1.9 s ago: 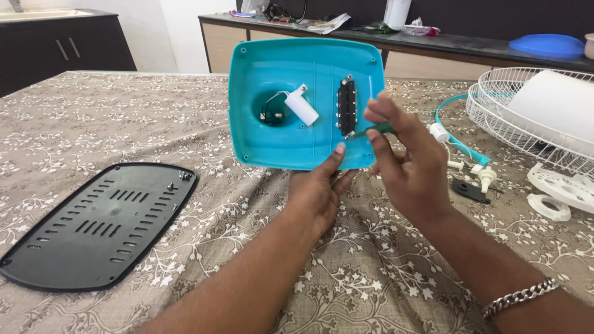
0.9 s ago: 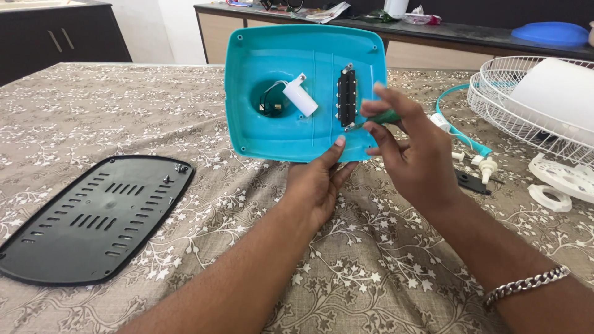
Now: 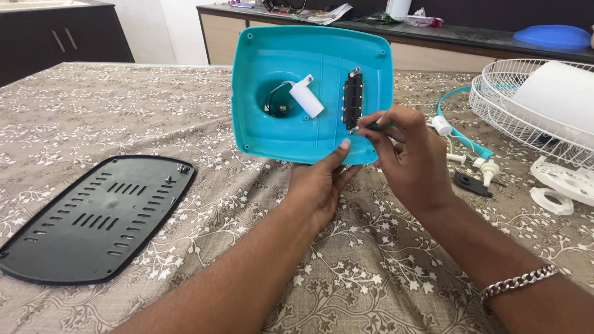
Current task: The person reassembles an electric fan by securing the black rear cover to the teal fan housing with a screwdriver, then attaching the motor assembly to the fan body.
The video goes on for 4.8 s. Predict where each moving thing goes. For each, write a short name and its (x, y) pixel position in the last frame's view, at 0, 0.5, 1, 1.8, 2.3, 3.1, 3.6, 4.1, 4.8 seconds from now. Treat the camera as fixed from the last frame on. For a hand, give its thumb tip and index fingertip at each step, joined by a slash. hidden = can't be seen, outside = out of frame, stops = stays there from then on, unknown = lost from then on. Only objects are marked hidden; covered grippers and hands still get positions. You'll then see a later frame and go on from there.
teal fan housing: (312, 96) (312, 98) (321, 98) (314, 118) (302, 117) stops
green screwdriver: (379, 126) (381, 119) (426, 115) (402, 127) (401, 137) (388, 159) stops
left hand: (345, 145)/(332, 135) (344, 146)/(332, 134) (344, 146)/(337, 142) (241, 100)/(234, 117) (203, 98)/(201, 105) (168, 174)/(165, 157) (181, 167)/(176, 154) (163, 154)/(162, 150) (170, 203)/(173, 194)
right hand: (373, 133)/(384, 117) (361, 124)/(387, 98) (401, 116)/(410, 124) (373, 152)/(395, 138) (393, 142)/(395, 123) (375, 165)/(386, 154) (374, 156)/(386, 147) (373, 154)/(383, 144) (374, 151)/(386, 139)

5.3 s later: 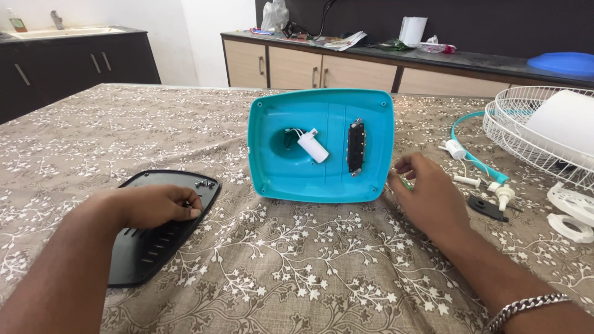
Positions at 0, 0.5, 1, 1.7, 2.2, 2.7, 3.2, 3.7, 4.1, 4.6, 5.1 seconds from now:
small metal screw: (190, 206) (265, 191) (350, 175) (345, 189) (345, 189) (345, 191) hidden hidden hidden hidden hidden
left hand: (197, 215)/(198, 213) (271, 167)/(265, 188) (342, 172)/(345, 189) (339, 188)/(338, 179) (339, 191)/(336, 182) (340, 197)/(338, 186) (343, 196)/(335, 184) (324, 161)/(317, 164) (209, 126)/(191, 119) (208, 192)/(201, 172) (209, 190)/(209, 180)
right hand: (388, 174)/(400, 167) (364, 179)/(365, 170) (361, 181)/(355, 168) (353, 193)/(344, 196) (353, 194)/(340, 193) (351, 194)/(342, 198) (438, 151)/(440, 141) (454, 187)/(452, 185) (453, 163)/(452, 157) (375, 137)/(384, 133) (283, 192)/(287, 192)

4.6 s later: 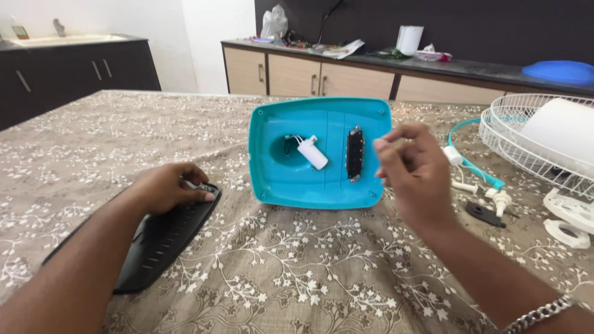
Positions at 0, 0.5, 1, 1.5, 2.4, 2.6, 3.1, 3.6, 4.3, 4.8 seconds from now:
black vented cover: (158, 237) (158, 237) (158, 237) (158, 237) (158, 237) (158, 237) (158, 237) (158, 237) (145, 232) (164, 234)
bunch of small screws: (206, 188) hidden hidden hidden (317, 219) (316, 222) (316, 222) hidden hidden hidden
left hand: (211, 199)/(204, 179) (213, 197)/(212, 188) (207, 187)/(202, 186) (239, 179)/(235, 185) (208, 190)/(192, 184) (205, 189)/(198, 183) (279, 188)/(273, 182) (213, 151)/(197, 151) (153, 184)/(111, 196) (170, 171)/(131, 186)
right hand: (378, 146)/(387, 142) (287, 200)/(291, 200) (287, 198)/(290, 200) (299, 188)/(269, 210) (326, 195)/(294, 193) (330, 195)/(294, 197) (332, 195)/(296, 197) (356, 196)/(361, 205) (413, 220)/(424, 221) (377, 218)/(392, 217)

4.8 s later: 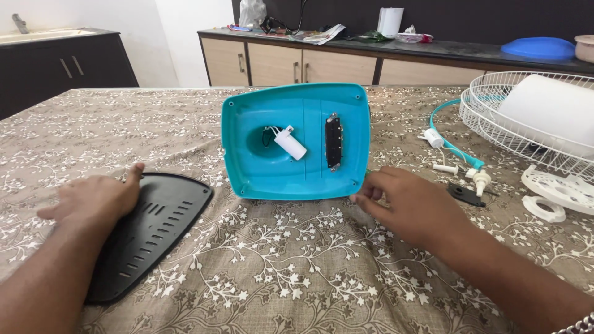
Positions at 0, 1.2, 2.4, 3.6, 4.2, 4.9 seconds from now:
black vented cover: (139, 234) (216, 114) (299, 144) (299, 142) (300, 143) (298, 139)
left hand: (140, 168)/(100, 187) (163, 77)/(125, 82) (232, 156)/(223, 145) (232, 156)/(225, 152) (241, 135)/(234, 117) (233, 122)/(231, 121)
right hand: (353, 201)/(368, 198) (300, 112)/(288, 135) (365, 134)/(373, 112) (370, 126)/(371, 112) (369, 130)/(371, 116) (362, 101)/(354, 106)

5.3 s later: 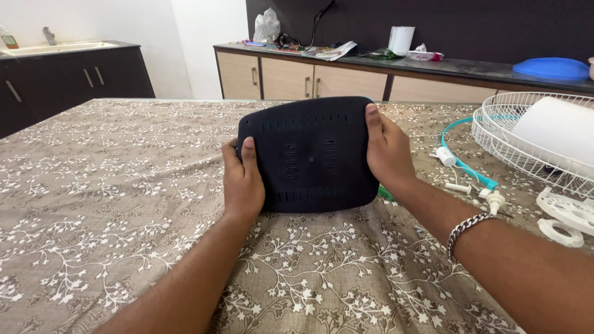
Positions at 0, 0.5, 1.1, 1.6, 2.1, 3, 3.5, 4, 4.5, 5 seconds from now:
black vented cover: (310, 156) (310, 156) (315, 158) (307, 156) (312, 160) (310, 161) (311, 161) (307, 157) (310, 143) (305, 157)
left hand: (247, 141)/(243, 142) (247, 138)/(242, 140) (253, 135)/(249, 139) (252, 134)/(251, 142) (339, 148)/(331, 89) (353, 141)/(359, 91) (350, 128)/(358, 88) (260, 208)/(251, 172) (260, 177)/(247, 156) (261, 170)/(246, 161)
right hand: (372, 108)/(367, 139) (366, 151)/(381, 139) (379, 142)/(377, 143) (364, 118)/(355, 134) (363, 119)/(356, 136) (354, 207)/(379, 128) (352, 202)/(360, 150) (353, 196)/(355, 161) (355, 176)/(359, 168) (359, 182)/(358, 177)

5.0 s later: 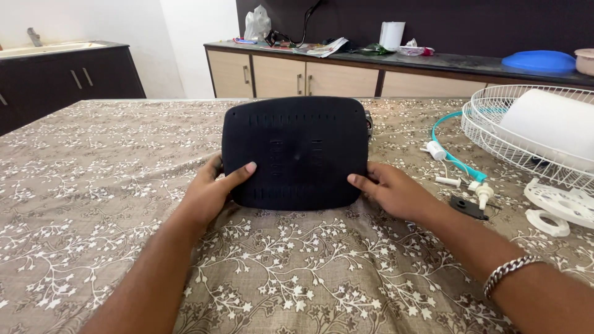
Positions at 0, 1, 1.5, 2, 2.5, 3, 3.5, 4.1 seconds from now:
left hand: (251, 168)/(236, 160) (340, 133)/(321, 96) (345, 130)/(323, 94) (340, 132)/(325, 97) (338, 123)/(346, 92) (335, 124)/(343, 91) (337, 122)/(337, 96) (340, 124)/(343, 97)
right hand: (350, 177)/(349, 173) (390, 200)/(391, 196) (412, 202)/(417, 202) (419, 219)/(425, 220) (390, 174)/(395, 175) (344, 118)/(344, 113) (360, 108)/(356, 108) (351, 114)/(348, 114)

